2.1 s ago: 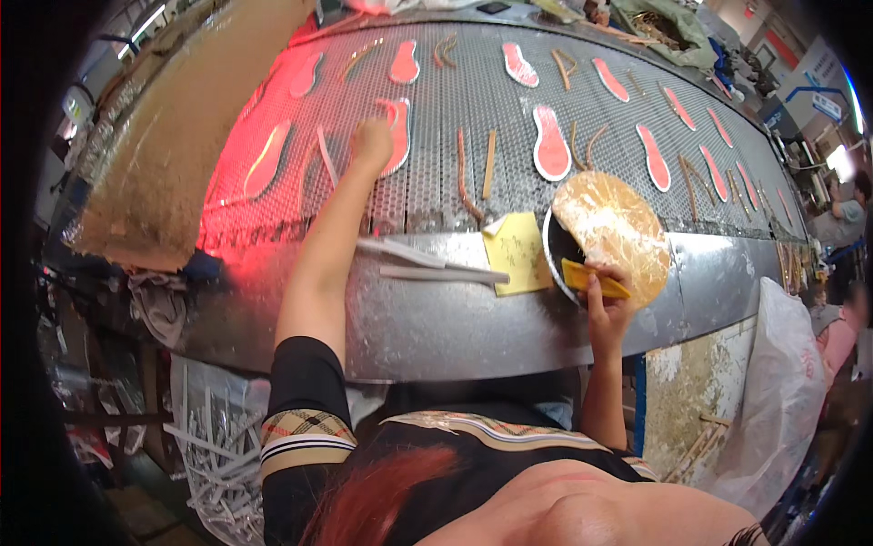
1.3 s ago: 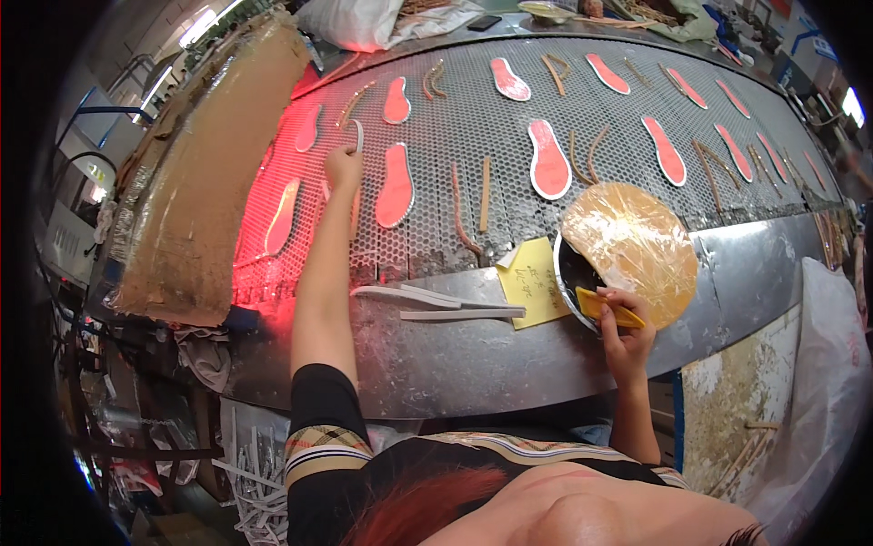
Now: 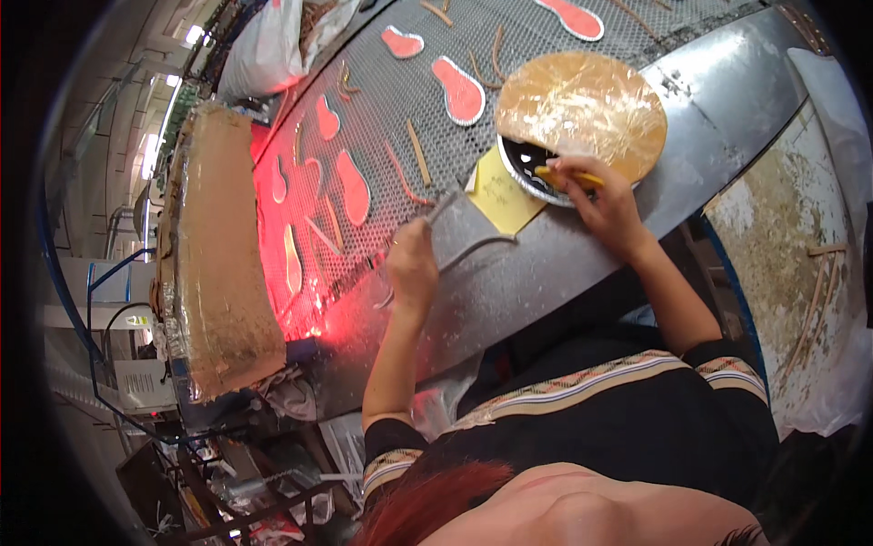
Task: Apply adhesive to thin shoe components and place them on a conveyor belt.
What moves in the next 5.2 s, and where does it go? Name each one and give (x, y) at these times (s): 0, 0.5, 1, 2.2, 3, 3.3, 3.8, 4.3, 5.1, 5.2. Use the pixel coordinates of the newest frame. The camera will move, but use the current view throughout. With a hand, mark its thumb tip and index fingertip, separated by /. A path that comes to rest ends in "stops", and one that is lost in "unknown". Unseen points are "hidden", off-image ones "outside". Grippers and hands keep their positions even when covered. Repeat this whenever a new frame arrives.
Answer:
yellow glue spreader: (569, 177) (570, 180) (571, 179) (575, 181) (574, 182) (578, 175) (562, 174) (551, 172) (580, 167) (572, 165)
thin silver-grey strip: (434, 214) (412, 202) (361, 233) (448, 242) (455, 236) (378, 218) (456, 200) (467, 205) (473, 199) (473, 198)
thin silver-grey strip: (475, 246) (475, 246) (475, 246) (475, 246) (475, 242) (375, 200) (454, 201) (472, 204) (470, 195) (469, 195)
thin silver-grey strip: (416, 246) (422, 264) (408, 295) stops
left hand: (431, 233)/(428, 221) (419, 221)/(419, 216) (363, 241)/(368, 233) (441, 272)/(441, 264) (462, 261)/(448, 250) (405, 211)/(401, 205) (453, 189)/(457, 193) (476, 190)/(475, 200) (464, 192)/(469, 190) (463, 190)/(468, 190)
right hand: (563, 180)/(562, 166) (566, 182)/(563, 168) (570, 181)/(563, 166) (570, 181)/(565, 167) (572, 180)/(566, 167) (577, 173)/(573, 157) (562, 173)/(557, 157) (548, 168)/(548, 154) (569, 166)/(568, 156) (566, 158)/(568, 148)

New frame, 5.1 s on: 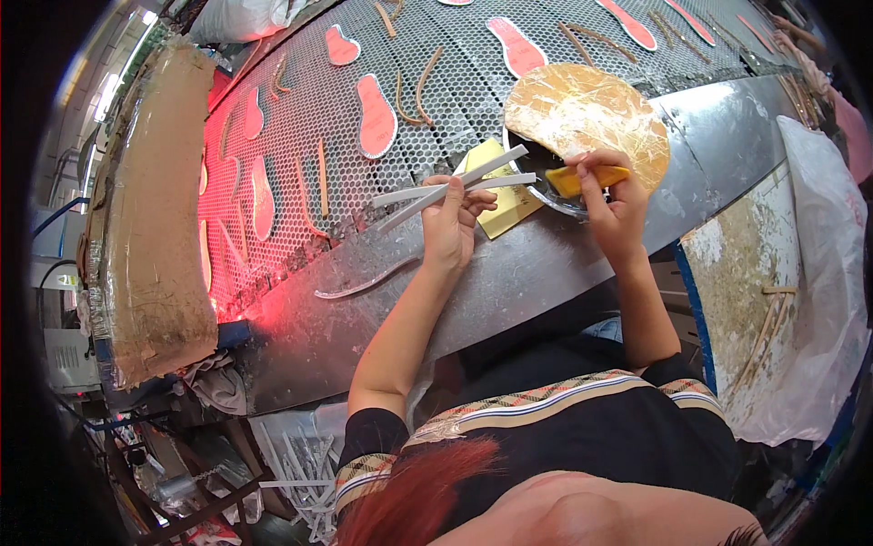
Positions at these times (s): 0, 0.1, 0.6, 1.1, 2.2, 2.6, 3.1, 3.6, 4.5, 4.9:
yellow glue spreader: (587, 177) (582, 174) (579, 180) (573, 192) (580, 180) (583, 177) (572, 173) (582, 178) (572, 183) (587, 179)
thin silver-grey strip: (454, 188) (454, 187) (455, 182) (428, 149) (508, 197) (495, 207) (496, 214) (443, 193) (262, 218) (269, 222)
thin silver-grey strip: (454, 184) (453, 183) (448, 175) (429, 145) (507, 192) (495, 192) (498, 198) (440, 183) (259, 219) (268, 223)
left hand: (451, 180)/(455, 178) (450, 177)/(453, 178) (424, 171)/(439, 168) (411, 167)/(415, 149) (505, 202)/(476, 197) (491, 200)/(476, 209) (495, 203)/(482, 215) (423, 204)/(417, 201) (247, 223)/(234, 209) (350, 299)/(335, 281)
right hand: (575, 175)/(577, 164) (576, 166)/(582, 157) (575, 174)/(578, 162) (570, 191)/(566, 175) (571, 173)/(577, 161) (578, 174)/(577, 162) (564, 176)/(562, 163) (580, 177)/(579, 166) (574, 179)/(569, 168) (593, 176)/(586, 164)

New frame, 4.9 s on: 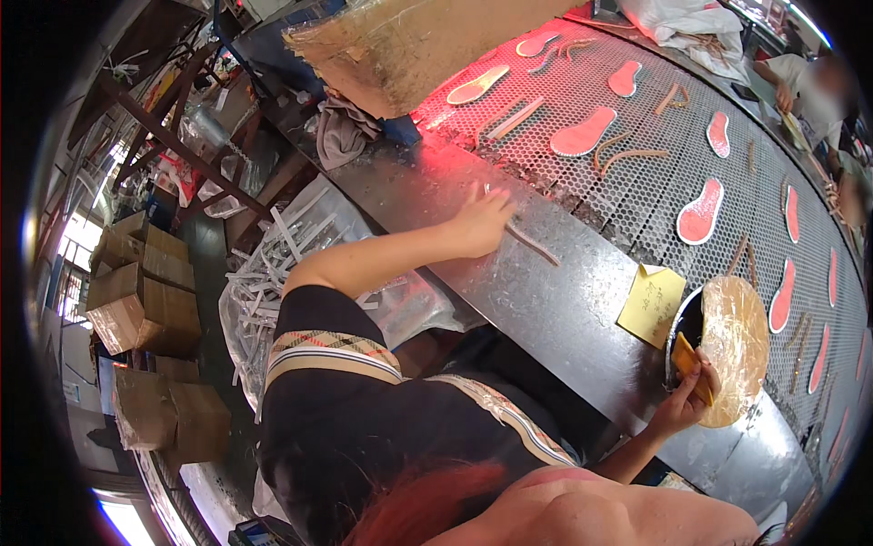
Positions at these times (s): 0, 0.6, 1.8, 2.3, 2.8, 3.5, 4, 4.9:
yellow glue spreader: (693, 369) (694, 373) (708, 374) (714, 359) (695, 374) (706, 378) (699, 396) (700, 389)
thin silver-grey strip: (516, 231) (648, 261) (662, 299) (665, 303) (660, 281) (660, 310) (679, 250) (644, 118)
left hand: (501, 220)/(511, 199) (613, 263)/(629, 253) (643, 287)/(639, 281) (647, 290)/(641, 284) (662, 287)/(669, 289) (668, 317)/(670, 320) (683, 242)/(677, 251) (324, 235)/(294, 227)
right hand: (697, 371)/(704, 361) (696, 374)/(708, 364) (711, 372)/(720, 366) (714, 353)/(721, 350) (697, 373)/(702, 364) (705, 372)/(714, 369) (701, 392)/(707, 388) (709, 390)/(717, 384)

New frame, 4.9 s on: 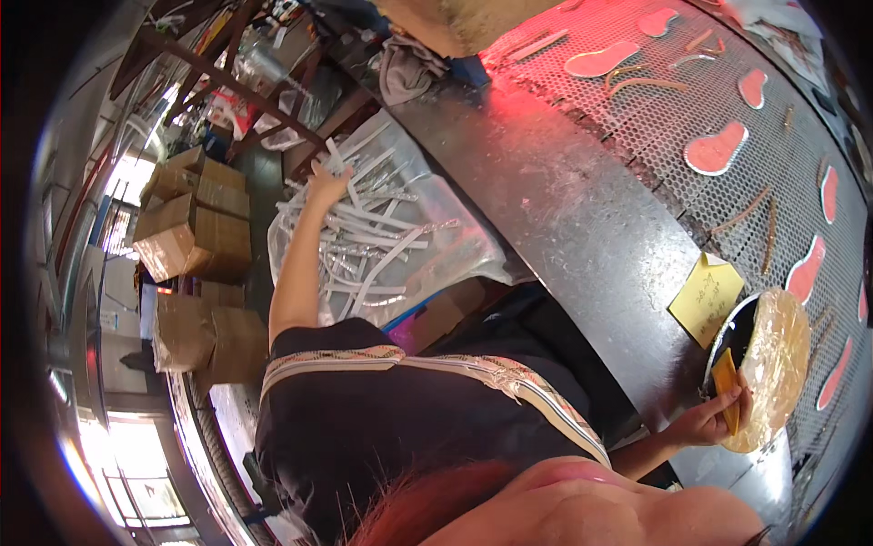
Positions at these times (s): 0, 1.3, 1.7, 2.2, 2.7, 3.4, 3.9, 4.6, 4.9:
yellow glue spreader: (727, 389) (724, 396) (726, 399) (732, 397) (738, 399) (741, 379) (755, 370) (752, 382) (739, 406)
thin silver-grey strip: hidden (546, 144) (593, 219) (630, 130) (727, 244) (715, 324) (703, 306) (726, 283) (720, 281)
thin silver-grey strip: hidden (554, 136) (578, 171) (584, 176) stops
thin silver-grey strip: hidden (568, 138) (616, 214) (623, 223) stops
short whitish strip: hidden (500, 127) (535, 169) (552, 175) stops
long whitish strip: hidden (461, 197) (479, 197) (501, 198) (523, 199) stops
left hand: (360, 165)/(332, 159) (544, 139)/(562, 129) (595, 206)/(624, 200) (632, 163)/(638, 169) (725, 236)/(722, 265) (709, 307)/(681, 294) (707, 298)/(682, 285) (721, 280)/(696, 288) (737, 286)/(743, 297)
right hand: (736, 394)/(747, 390) (729, 396)/(740, 392) (732, 399)/(741, 395) (734, 405)/(746, 402) (737, 397)/(747, 396) (742, 379)/(753, 376) (758, 373)/(769, 374) (755, 385)/(762, 382) (742, 408)/(752, 402)

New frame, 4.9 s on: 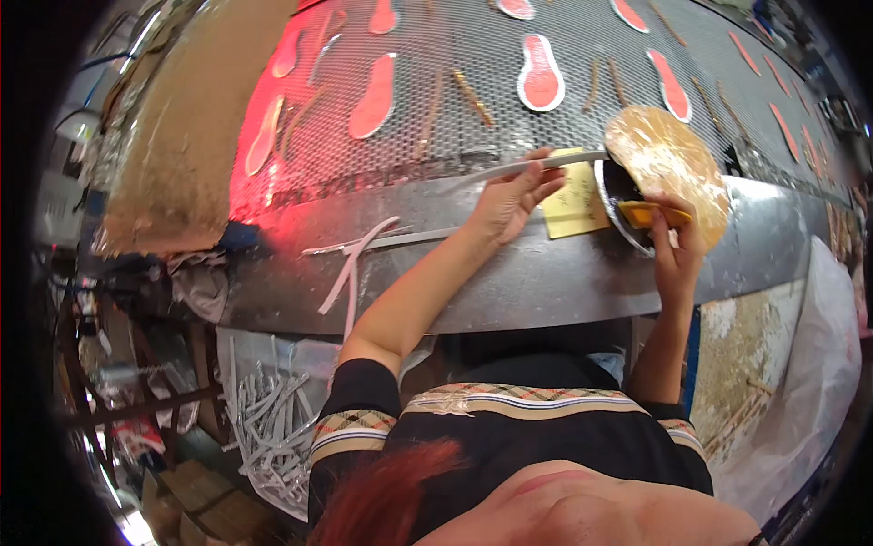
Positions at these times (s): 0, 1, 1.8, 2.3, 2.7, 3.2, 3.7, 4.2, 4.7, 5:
yellow glue spreader: (652, 214) (646, 203) (683, 209) (664, 221) (682, 225) (686, 228) (679, 229) (703, 232) (689, 231) (698, 235)
thin silver-grey strip: (525, 165) (535, 175) (313, 108) stops
thin silver-grey strip: (355, 244) (355, 244) (355, 244) (376, 234) (419, 212) (437, 233) (577, 221) (632, 243) (660, 227) (646, 199)
thin silver-grey strip: (409, 238) (409, 238) (409, 238) (409, 238) (447, 210) (615, 256) stops
short whitish strip: (353, 258) (353, 258) (353, 258) (357, 232) (391, 242) stops
left hand: (532, 157)/(550, 153) (550, 172)/(566, 180) (372, 201)/(356, 180) (362, 250)/(356, 242) (390, 233)/(384, 221) (448, 227)/(444, 218) (558, 219)/(555, 202) (612, 242)/(611, 229) (608, 226)/(614, 214) (578, 185)/(578, 179)
right hand: (657, 211)/(657, 197) (643, 204)/(659, 193) (686, 209)/(697, 193) (665, 221)/(666, 208) (683, 222)/(686, 211) (689, 224)/(689, 214) (677, 226)/(678, 215) (709, 229)/(712, 218) (692, 228)/(694, 215) (698, 231)/(704, 220)

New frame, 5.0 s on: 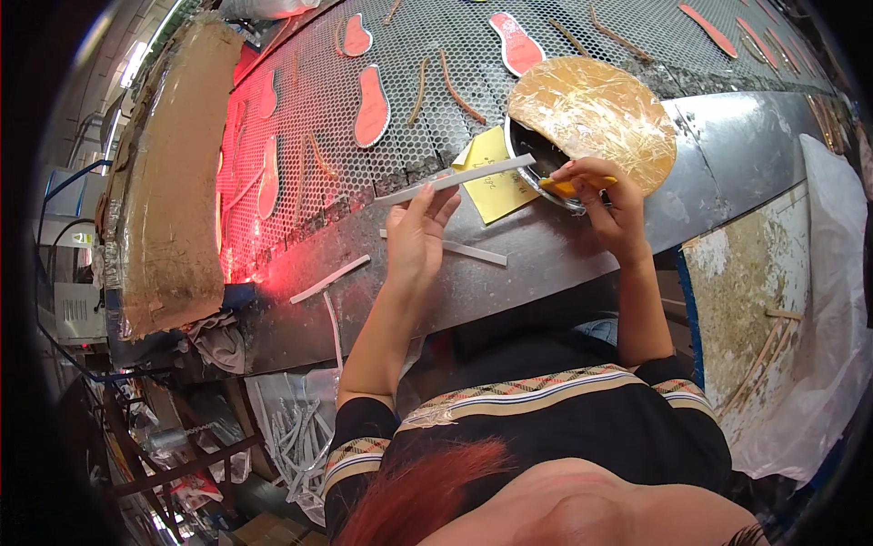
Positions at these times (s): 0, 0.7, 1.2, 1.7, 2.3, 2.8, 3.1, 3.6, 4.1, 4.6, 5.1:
yellow glue spreader: (576, 184) (573, 161) (585, 171) (584, 169) (604, 166) (592, 168) (580, 178) (574, 147) (570, 154) (572, 153) (588, 160)
thin silver-grey strip: (456, 179) (448, 182) (271, 58) (320, 66) stops
thin silver-grey strip: (445, 246) (445, 246) (445, 246) (442, 238) (512, 205) (516, 213) (474, 172) (455, 154) (439, 149) (357, 115) (346, 106)
left hand: (427, 186)/(431, 179) (435, 185)/(440, 186) (326, 116)/(340, 105) (438, 246)/(439, 229) (484, 225)/(479, 218) (499, 227)/(493, 222) (473, 192)/(479, 182) (452, 150)/(448, 148) (440, 145)/(433, 146) (345, 133)/(336, 122) (375, 242)/(367, 224)
right hand: (577, 179)/(576, 165) (571, 155)/(572, 148) (587, 165)/(587, 158) (583, 168)/(580, 153) (607, 157)/(604, 145) (587, 163)/(585, 150) (579, 175)/(574, 162) (568, 144)/(568, 129) (567, 146)/(567, 133) (570, 149)/(566, 135) (596, 156)/(596, 131)

